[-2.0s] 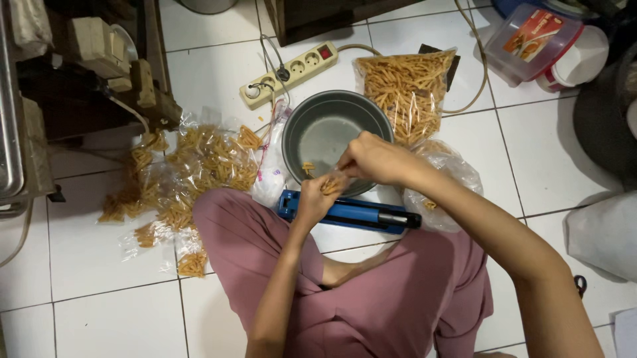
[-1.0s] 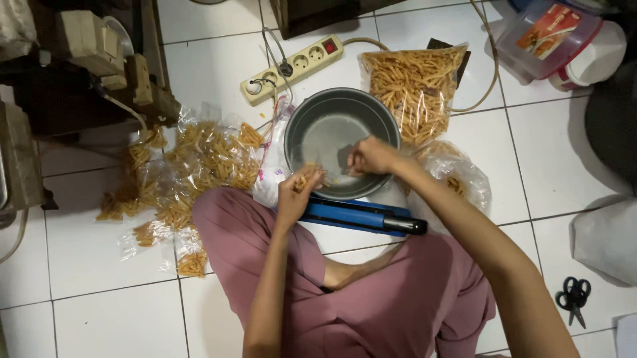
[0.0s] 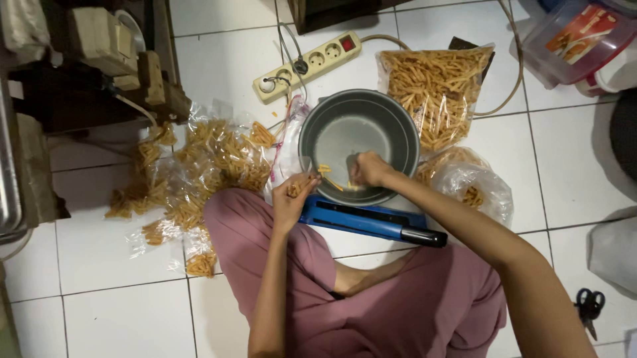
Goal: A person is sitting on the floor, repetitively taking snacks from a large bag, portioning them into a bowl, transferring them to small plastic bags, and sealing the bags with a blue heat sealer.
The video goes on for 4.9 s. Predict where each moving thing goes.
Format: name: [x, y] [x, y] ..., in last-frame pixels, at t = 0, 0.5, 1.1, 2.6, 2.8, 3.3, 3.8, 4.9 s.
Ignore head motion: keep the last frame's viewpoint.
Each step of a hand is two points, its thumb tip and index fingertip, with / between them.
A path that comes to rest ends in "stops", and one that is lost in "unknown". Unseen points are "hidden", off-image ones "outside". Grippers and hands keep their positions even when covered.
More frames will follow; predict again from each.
small clear snack bag: [298, 185] [302, 185] [324, 181] [358, 192] [361, 195] [363, 203] [354, 199] [312, 179]
pinch of orange snack sticks: [353, 186] [334, 182] [361, 166] [378, 179] [379, 181] hidden hidden hidden
small cluster of orange snack sticks: [323, 169] [323, 169] [323, 169] [323, 169] [323, 169] [323, 169] [323, 169] [342, 170]
left hand: [320, 181]/[317, 175] [321, 181]/[316, 179] [343, 187]/[336, 179] [377, 197]/[371, 188] [380, 200]/[375, 189] [382, 205]/[374, 203] [378, 204]/[374, 195] [334, 181]/[329, 173]
right hand: [354, 183]/[354, 177] [332, 189]/[330, 184] [366, 169]/[360, 161] [395, 176]/[389, 179] [395, 179]/[390, 180] [371, 203]/[378, 195] [364, 204]/[362, 195] [346, 178]/[345, 175]

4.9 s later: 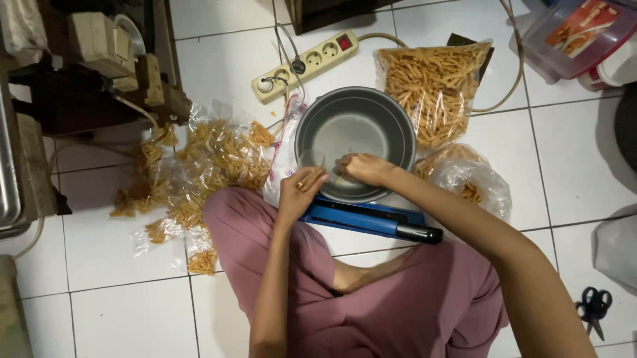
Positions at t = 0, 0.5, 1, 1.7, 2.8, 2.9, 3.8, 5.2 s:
small clear snack bag: [307, 177] [331, 176] [320, 177] [320, 177] [359, 189] [360, 190] [336, 174] [355, 230]
left hand: [329, 179]/[324, 171] [355, 185]/[346, 177] [345, 184]/[339, 174] [340, 184]/[336, 171] [369, 193]/[364, 174] [370, 197]/[362, 172] [345, 182]/[333, 166] [352, 216]/[349, 211]
right hand: [342, 176]/[341, 173] [352, 166]/[347, 156] [344, 142]/[344, 141] [353, 155]/[350, 152] [388, 192]/[395, 187] [386, 196]/[391, 191] [367, 133]/[365, 137] [357, 225]/[364, 223]

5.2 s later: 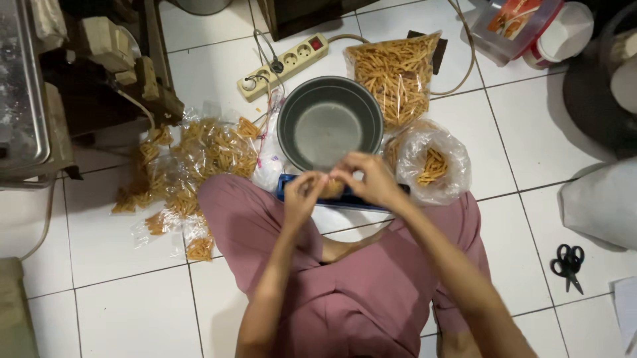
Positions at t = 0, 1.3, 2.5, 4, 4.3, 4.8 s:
small clear snack bag: [330, 187] [359, 217] [356, 210] stops
left hand: [329, 179]/[326, 175] [363, 211]/[361, 208] [359, 202]/[356, 200] [360, 219]/[347, 211] [349, 213]/[342, 210] [355, 205]/[348, 203]
right hand: [329, 177]/[337, 176] [428, 164]/[413, 165] [380, 186]/[367, 172] [375, 180]/[365, 176] stops

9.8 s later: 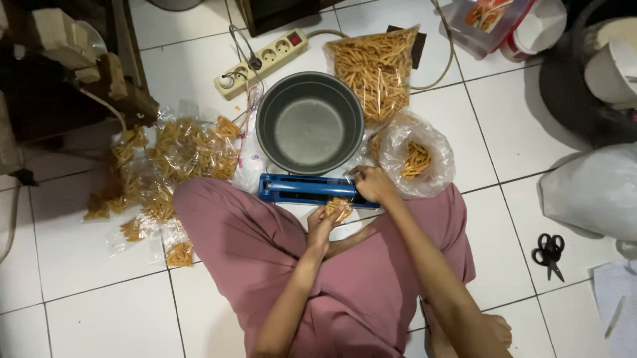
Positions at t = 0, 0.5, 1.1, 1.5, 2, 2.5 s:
small clear snack bag: [338, 208] [339, 209] [339, 210] [301, 210] [165, 191] hidden
left hand: [347, 206]/[338, 203] [344, 211]/[338, 209] [340, 206]/[333, 204] [298, 209]/[289, 197] [151, 182]/[147, 183] [233, 184]/[237, 173]
right hand: [358, 175]/[350, 174] [358, 176]/[350, 175] [359, 176]/[352, 173] [366, 170]/[348, 163] [400, 171]/[388, 169] [399, 174]/[406, 153]

